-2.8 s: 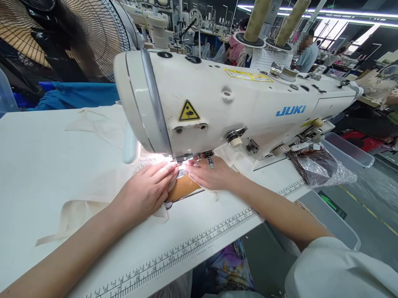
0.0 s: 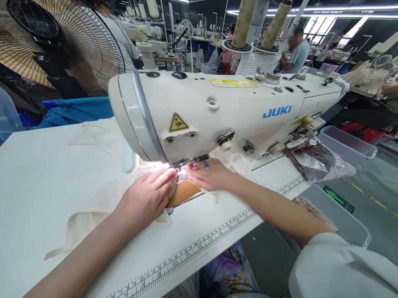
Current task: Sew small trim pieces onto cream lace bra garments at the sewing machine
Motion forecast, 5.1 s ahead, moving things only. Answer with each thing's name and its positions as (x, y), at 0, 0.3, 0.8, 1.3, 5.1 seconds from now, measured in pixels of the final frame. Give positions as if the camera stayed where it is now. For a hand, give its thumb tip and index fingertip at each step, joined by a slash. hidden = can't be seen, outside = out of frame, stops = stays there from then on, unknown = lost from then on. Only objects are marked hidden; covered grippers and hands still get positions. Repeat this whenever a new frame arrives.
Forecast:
cream lace bra: (162, 170) (161, 170) (158, 171) (152, 174) hidden
right hand: (190, 175)/(186, 172) (191, 174)/(186, 173) (191, 175)/(186, 172) (191, 175)/(183, 171) (308, 150)/(304, 150)

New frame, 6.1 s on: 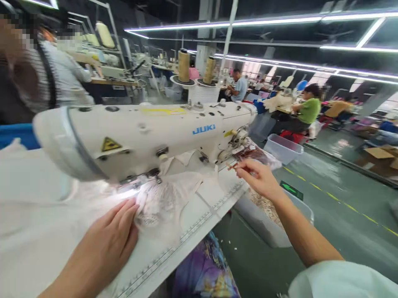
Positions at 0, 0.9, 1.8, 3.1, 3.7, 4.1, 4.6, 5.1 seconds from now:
cream lace bra: (132, 199) (104, 212) (103, 212) (109, 209) (109, 204) (112, 200) stops
small brown trim piece: (232, 166) (130, 211) (126, 208) (129, 206) (130, 201) (132, 196) (131, 192) (132, 192)
left hand: (135, 230)/(142, 207) (115, 238)/(122, 211) (122, 237)/(132, 211) (123, 235)/(129, 212) (120, 230)/(130, 209) (120, 220)/(131, 203) (121, 216)/(132, 199) (121, 216)/(133, 199)
right hand: (233, 170)/(232, 173) (140, 207)/(143, 208) (139, 205)/(144, 206) (142, 215)/(134, 205) (143, 210)/(139, 204) (146, 199)/(142, 197) (147, 194)/(145, 194) (147, 193)/(144, 193)

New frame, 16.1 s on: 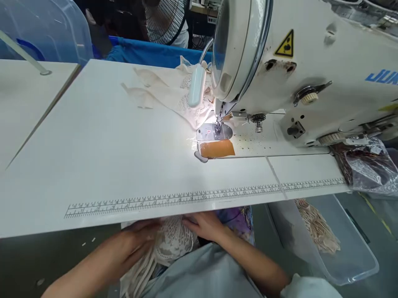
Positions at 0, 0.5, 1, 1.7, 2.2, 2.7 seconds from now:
cream lace bra: (171, 240) (168, 231) (220, 232) (217, 141) (207, 126) (207, 124)
left hand: (148, 241)/(158, 226) (157, 237)/(166, 216) unknown
right hand: (185, 225)/(184, 220) (174, 230)/(174, 219) (227, 228)/(219, 213) (235, 137)/(234, 135) (233, 137)/(224, 139) (233, 138)/(221, 137)

